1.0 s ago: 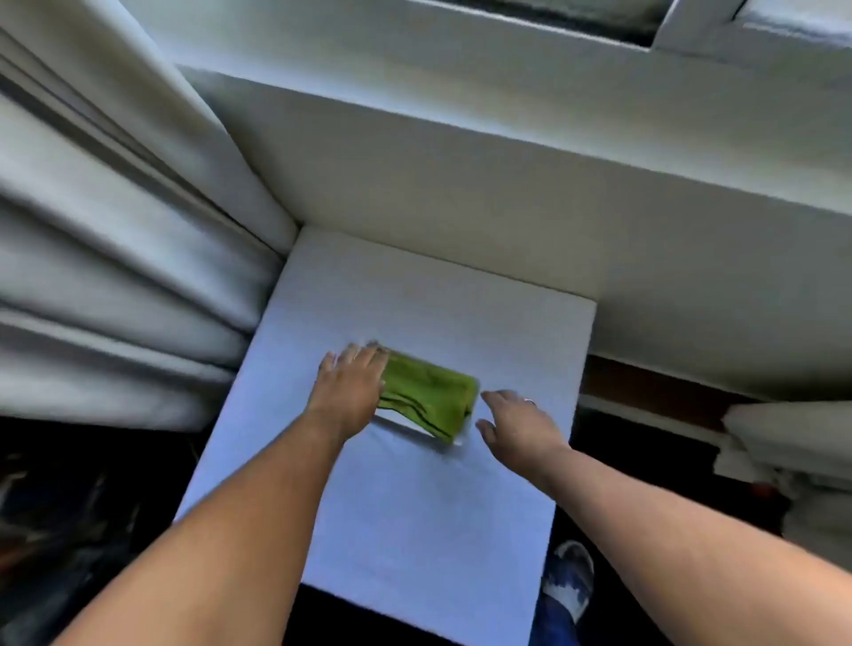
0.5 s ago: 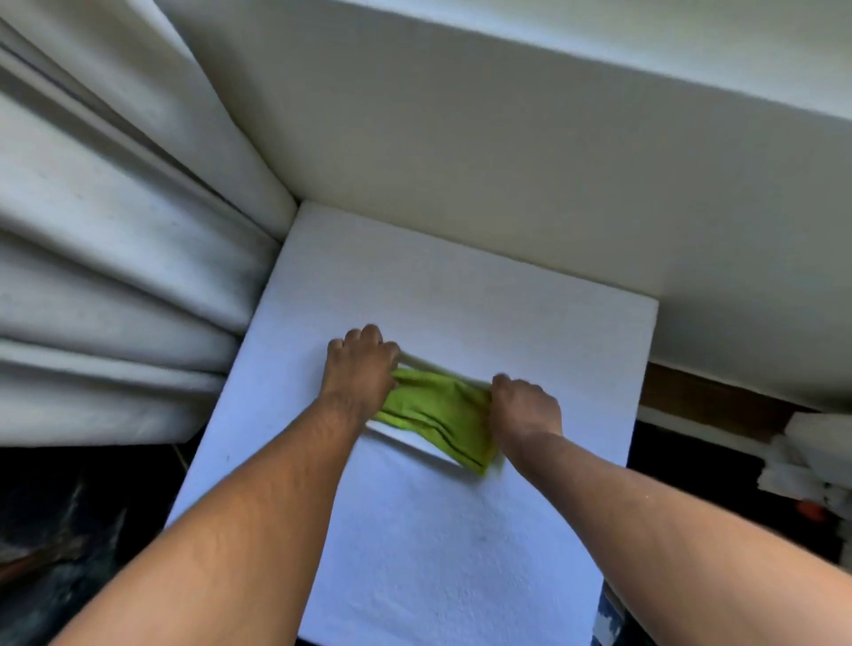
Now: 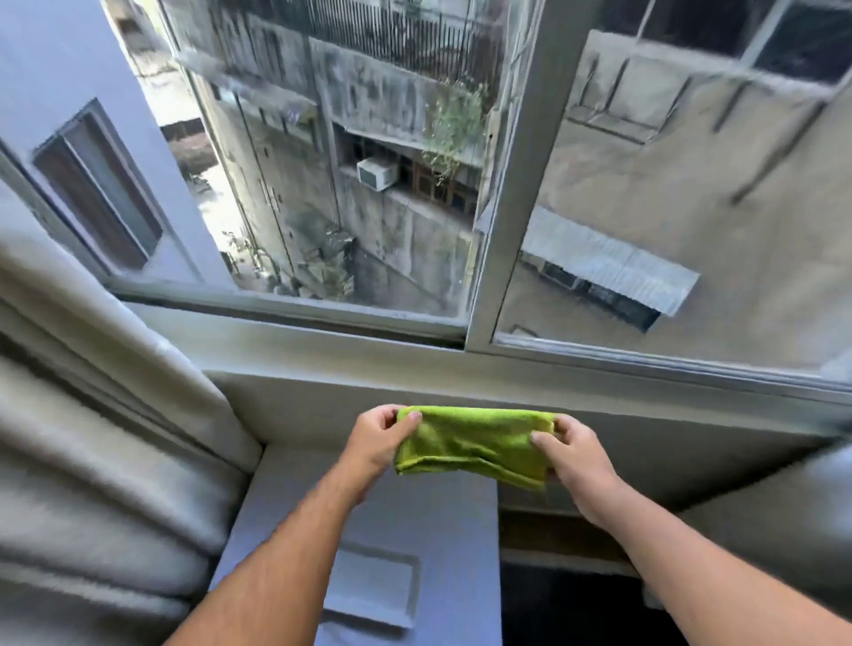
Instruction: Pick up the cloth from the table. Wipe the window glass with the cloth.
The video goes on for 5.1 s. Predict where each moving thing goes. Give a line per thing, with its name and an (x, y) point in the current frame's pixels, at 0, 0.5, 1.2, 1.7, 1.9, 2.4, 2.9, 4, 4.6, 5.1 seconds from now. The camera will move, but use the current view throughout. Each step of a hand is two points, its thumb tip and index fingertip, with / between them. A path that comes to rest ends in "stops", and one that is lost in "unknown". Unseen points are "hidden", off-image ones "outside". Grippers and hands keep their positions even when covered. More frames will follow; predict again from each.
green cloth: (474, 444) outside outside outside outside outside outside outside outside outside
left hand: (416, 423)/(419, 426) outside unknown
right hand: (531, 442)/(528, 434) outside outside outside outside outside unknown

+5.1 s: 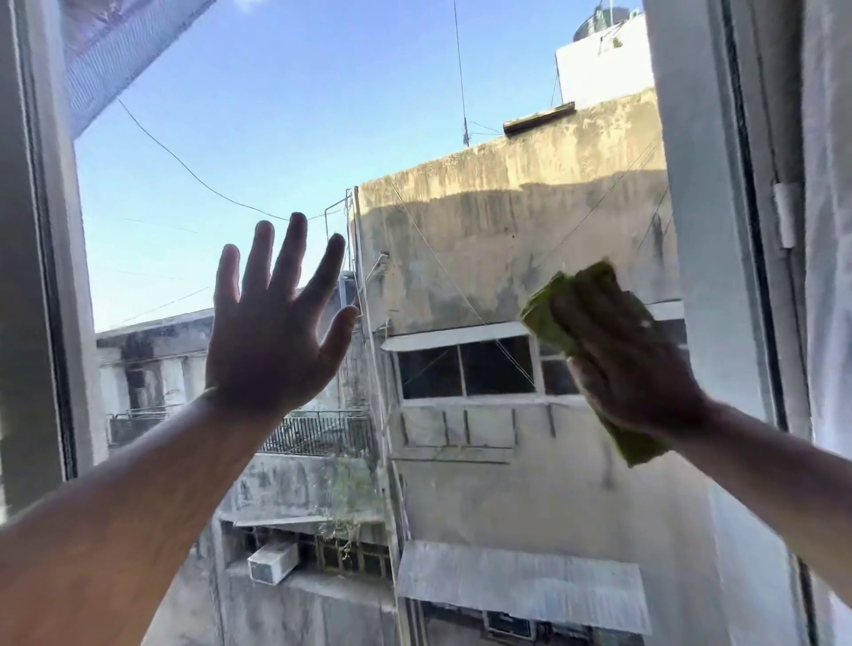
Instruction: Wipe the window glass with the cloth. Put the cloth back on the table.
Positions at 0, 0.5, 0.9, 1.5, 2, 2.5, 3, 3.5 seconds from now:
green cloth: (608, 357) (462, 499) (543, 342) (593, 296) (642, 277) (443, 442) (458, 445) outside
left hand: (349, 307)/(328, 239) (374, 309)/(346, 233) (399, 300)/(382, 231) (396, 300)/(381, 232) (381, 293)/(380, 231) (404, 403)/(393, 320) (374, 406)/(353, 388) outside
right hand: (571, 341)/(565, 287) (446, 513)/(398, 481) (507, 322)/(520, 260) (565, 265)/(581, 213) (608, 256)/(603, 202) (427, 461)/(384, 416) (501, 476)/(554, 458) outside

